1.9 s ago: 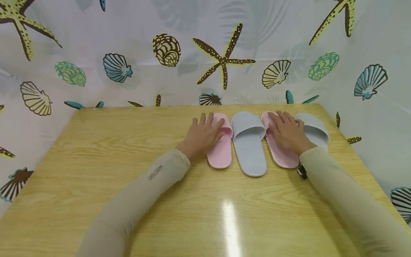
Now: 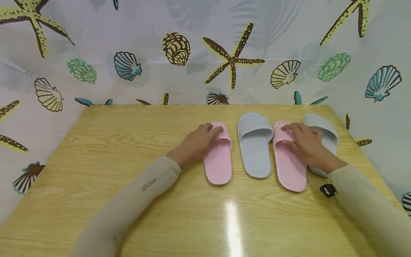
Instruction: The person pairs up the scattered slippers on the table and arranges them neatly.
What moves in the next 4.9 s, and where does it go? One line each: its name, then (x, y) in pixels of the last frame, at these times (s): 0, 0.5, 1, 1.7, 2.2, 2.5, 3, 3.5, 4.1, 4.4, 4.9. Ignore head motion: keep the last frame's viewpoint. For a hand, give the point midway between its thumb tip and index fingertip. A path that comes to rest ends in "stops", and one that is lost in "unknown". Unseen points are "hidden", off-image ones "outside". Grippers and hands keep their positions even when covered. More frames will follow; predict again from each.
pink slipper: (217, 153) (215, 160) (211, 165) (211, 166) (205, 169) (197, 171) (186, 173) (177, 169) (169, 162) (167, 162) (163, 161)
pink slipper: (290, 156) (291, 168) (280, 177) (268, 177) (259, 180) (250, 180) (236, 179) (221, 175) (214, 169) (212, 177) (198, 170)
left hand: (220, 135) (217, 142) (211, 146) (209, 147) (204, 149) (199, 151) (190, 154) (180, 150) (171, 144) (171, 144) (167, 142)
right hand: (280, 134) (278, 145) (267, 153) (256, 154) (249, 157) (240, 159) (225, 162) (210, 159) (204, 154) (204, 158) (189, 151)

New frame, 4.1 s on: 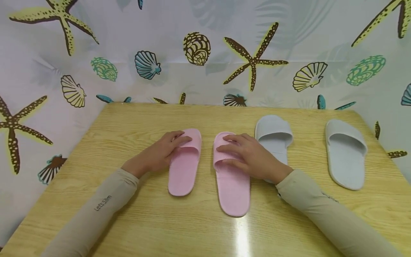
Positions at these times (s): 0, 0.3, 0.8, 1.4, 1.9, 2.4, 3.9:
pink slipper: (184, 162) (183, 163) (178, 161) (175, 159) (175, 156) (173, 155) (173, 145)
pink slipper: (232, 173) (229, 181) (216, 173) (208, 165) (207, 162) (205, 159) (204, 147)
left hand: (187, 144) (187, 144) (183, 143) (180, 141) (179, 139) (178, 137) (177, 129)
right hand: (221, 156) (220, 160) (206, 153) (201, 143) (201, 140) (199, 137) (194, 129)

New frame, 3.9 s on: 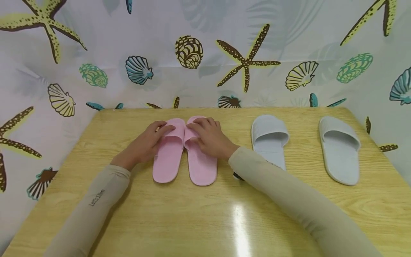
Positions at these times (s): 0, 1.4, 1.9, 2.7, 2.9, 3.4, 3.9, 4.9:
pink slipper: (169, 150) (166, 135) (166, 132) stops
pink slipper: (201, 151) (196, 133) (195, 132) stops
left hand: (172, 133) (168, 119) (168, 117) (167, 113) (162, 117) (168, 137) (201, 155) (252, 143)
right hand: (190, 133) (184, 119) (184, 118) (185, 116) (187, 116) (202, 126) (220, 163) (308, 132)

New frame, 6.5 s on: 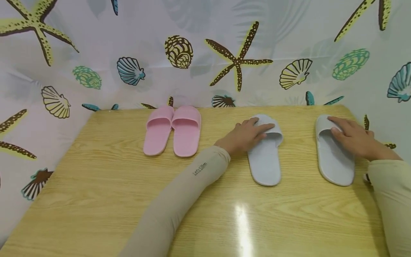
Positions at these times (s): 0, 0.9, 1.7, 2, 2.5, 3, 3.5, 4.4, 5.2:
light gray slipper: (264, 150) (259, 160) (246, 177) (242, 184) (232, 190) (224, 193) (220, 190) (212, 188) (206, 175)
light gray slipper: (335, 150) (319, 159) (300, 174) (292, 179) (276, 192) (264, 197) (260, 194) (252, 192) (244, 178)
left hand: (268, 130) (260, 138) (247, 154) (243, 159) (233, 164) (225, 165) (223, 163) (216, 161) (209, 151)
right hand: (324, 121) (314, 129) (295, 142) (284, 147) (267, 158) (255, 162) (252, 159) (245, 159) (236, 150)

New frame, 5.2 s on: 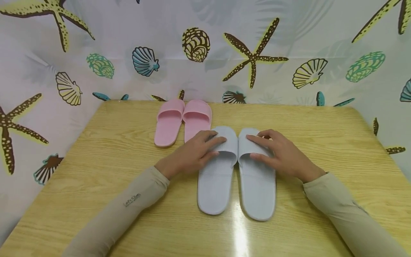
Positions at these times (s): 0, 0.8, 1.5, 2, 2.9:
light gray slipper: (217, 169) (220, 154) (222, 148) (225, 142) (227, 134)
light gray slipper: (257, 173) (259, 155) (259, 148) (260, 144) (262, 136)
left hand: (222, 146) (225, 132) (227, 126) (229, 122) (232, 116)
right hand: (248, 146) (249, 132) (249, 125) (251, 121) (252, 114)

